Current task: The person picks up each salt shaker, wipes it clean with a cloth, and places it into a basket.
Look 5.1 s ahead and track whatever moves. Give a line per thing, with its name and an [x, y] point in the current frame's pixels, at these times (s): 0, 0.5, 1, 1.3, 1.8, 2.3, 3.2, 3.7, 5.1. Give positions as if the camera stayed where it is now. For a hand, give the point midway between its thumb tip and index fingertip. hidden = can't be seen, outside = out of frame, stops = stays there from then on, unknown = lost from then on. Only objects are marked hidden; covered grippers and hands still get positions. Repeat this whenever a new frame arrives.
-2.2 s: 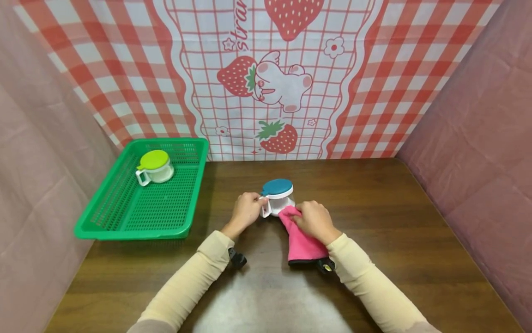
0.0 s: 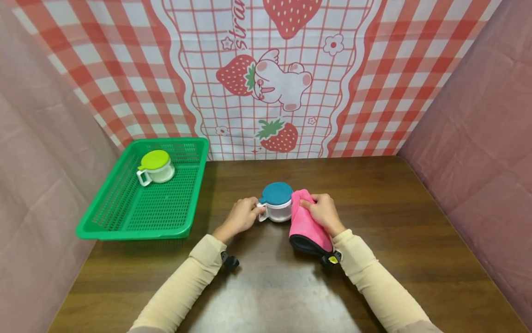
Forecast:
pink cloth with black trim: [307, 227] [308, 230] [310, 230] [310, 228] [310, 230] [309, 240] [307, 238] [309, 227] [301, 239]
right hand: [307, 199] [307, 204] [309, 203] [309, 202] [309, 205] [308, 213] [308, 211] [309, 202] [302, 213]

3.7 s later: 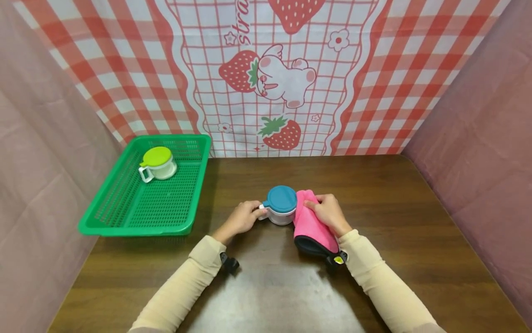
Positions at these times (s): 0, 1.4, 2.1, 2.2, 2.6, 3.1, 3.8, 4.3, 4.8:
pink cloth with black trim: [311, 226] [303, 238] [301, 240] [301, 240] [304, 238] [310, 233] [308, 238] [311, 235] [312, 231]
right hand: [311, 200] [304, 211] [301, 213] [301, 213] [306, 210] [308, 205] [308, 211] [307, 207] [305, 206]

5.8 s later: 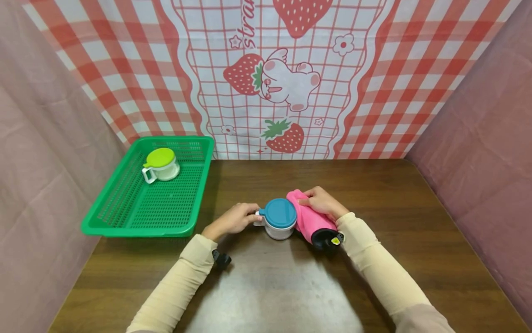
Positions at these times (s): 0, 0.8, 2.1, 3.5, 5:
pink cloth with black trim: [313, 221] [318, 228] [316, 227] [304, 207] [293, 203]
right hand: [302, 201] [311, 203] [305, 206] [289, 196] [276, 199]

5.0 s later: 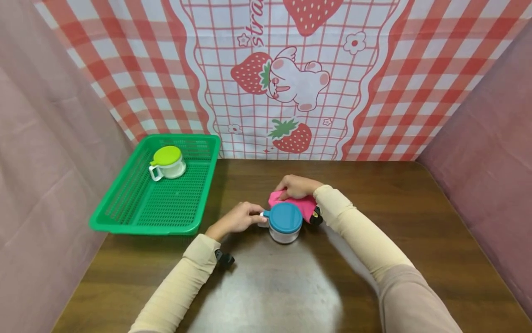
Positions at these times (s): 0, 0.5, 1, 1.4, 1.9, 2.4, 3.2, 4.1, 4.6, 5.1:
pink cloth with black trim: [299, 204] [311, 204] [307, 206] [299, 204] [296, 204] [294, 204] [307, 210] [328, 229] [332, 237] [333, 244]
right hand: [282, 200] [291, 194] [286, 194] [279, 197] [278, 202] [285, 206] [299, 206] [316, 216] [316, 220] [318, 226]

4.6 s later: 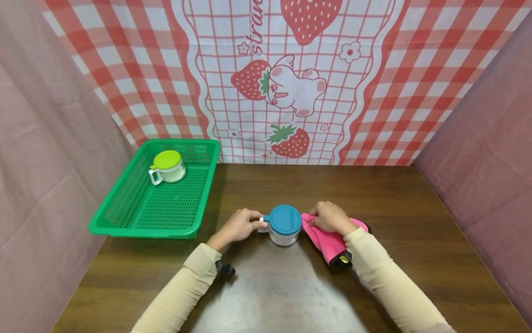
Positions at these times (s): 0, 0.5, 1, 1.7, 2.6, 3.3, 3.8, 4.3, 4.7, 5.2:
pink cloth with black trim: [329, 240] [331, 246] [327, 254] [322, 256] [327, 249] [334, 235] [336, 219] [339, 214] [338, 216] [333, 215]
right hand: [314, 223] [316, 228] [309, 236] [301, 235] [309, 221] [314, 206] [306, 206] [300, 215] [298, 218] [295, 218]

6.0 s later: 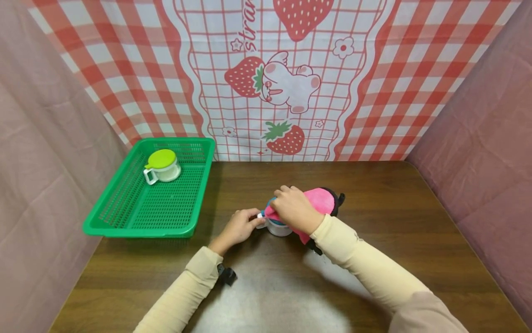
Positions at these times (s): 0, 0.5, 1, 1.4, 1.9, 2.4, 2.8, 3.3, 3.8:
pink cloth with black trim: [316, 204] [312, 199] [312, 203] [314, 209] [322, 216] [323, 219] [325, 214] [319, 208] [315, 202]
right hand: [280, 207] [280, 199] [288, 194] [293, 197] [298, 202] [298, 208] [292, 210] [284, 210] [284, 202]

